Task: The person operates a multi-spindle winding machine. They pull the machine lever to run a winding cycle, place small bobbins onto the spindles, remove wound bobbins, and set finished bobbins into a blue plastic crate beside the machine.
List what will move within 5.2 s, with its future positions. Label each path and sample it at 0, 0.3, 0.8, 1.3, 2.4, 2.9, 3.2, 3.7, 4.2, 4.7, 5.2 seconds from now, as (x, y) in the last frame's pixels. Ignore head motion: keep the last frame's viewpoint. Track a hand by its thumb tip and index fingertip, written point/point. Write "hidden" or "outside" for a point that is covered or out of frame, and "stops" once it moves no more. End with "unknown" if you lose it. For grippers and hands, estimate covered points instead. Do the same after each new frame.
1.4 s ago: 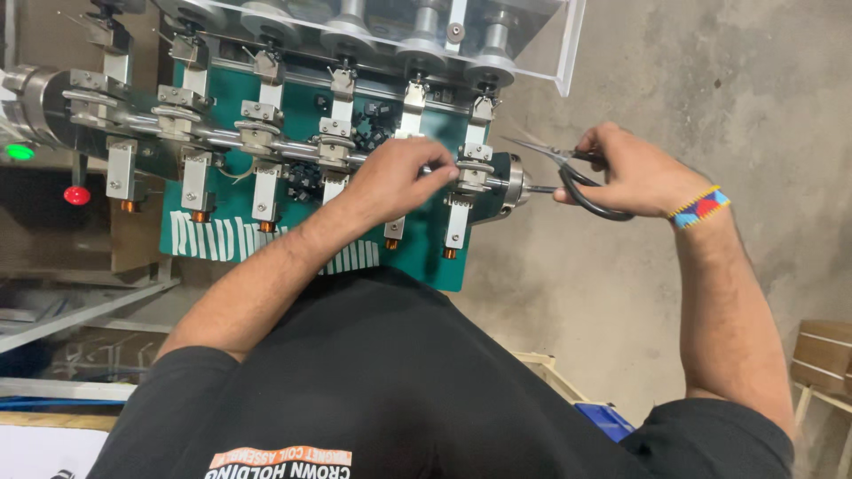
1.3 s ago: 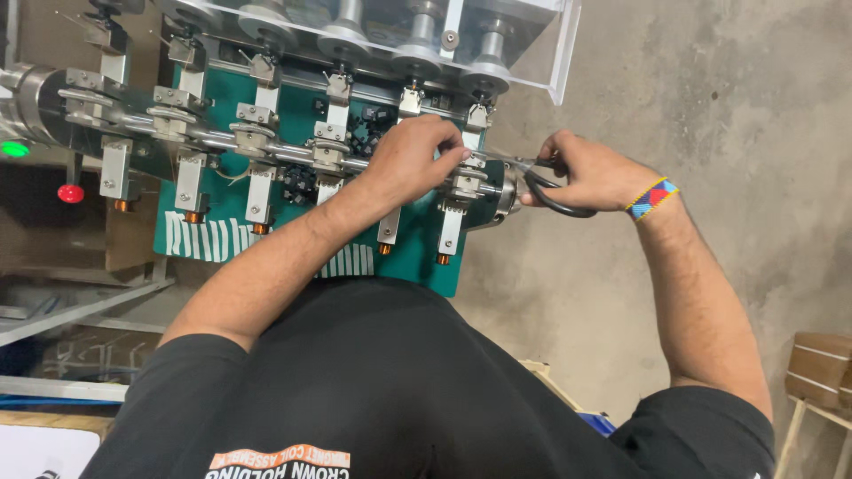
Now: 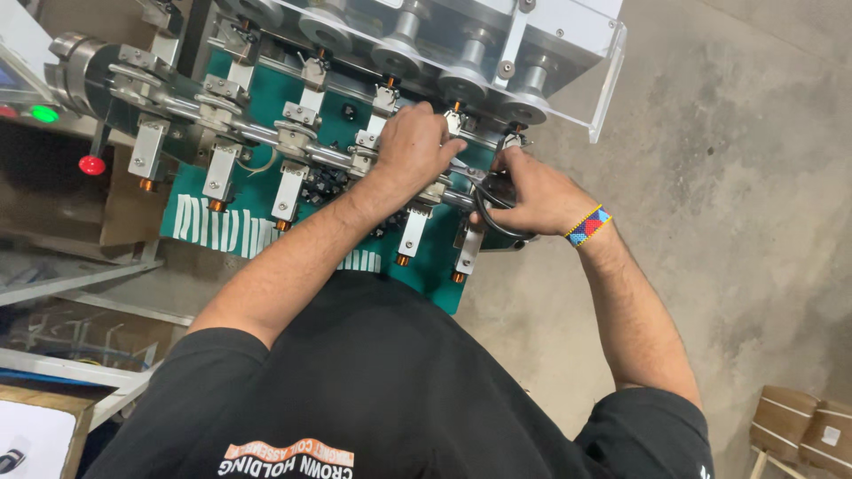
black-handled scissors: (485, 190) (486, 188) (407, 164) (414, 182) (260, 115) (196, 97) (141, 64) (165, 148) (401, 262) (428, 241) (428, 241)
left hand: (461, 148)/(441, 146) (447, 138)/(431, 136) (399, 119)/(384, 120) (381, 111)/(372, 113) (242, 52)/(225, 51) (217, 51)/(204, 52) (162, 24)/(143, 23) (166, 34)/(155, 30) (103, 40)/(100, 39) (373, 249)/(385, 237) (492, 294)/(490, 290)
right hand: (480, 221)/(504, 171) (490, 212)/(514, 173) (410, 199)/(439, 145) (429, 204)/(445, 167) (278, 157)/(322, 100) (233, 145)/(270, 89) (176, 124)/(231, 74) (226, 195)/(233, 153) (393, 270)/(419, 272) (391, 255)/(401, 253) (418, 332)/(424, 324)

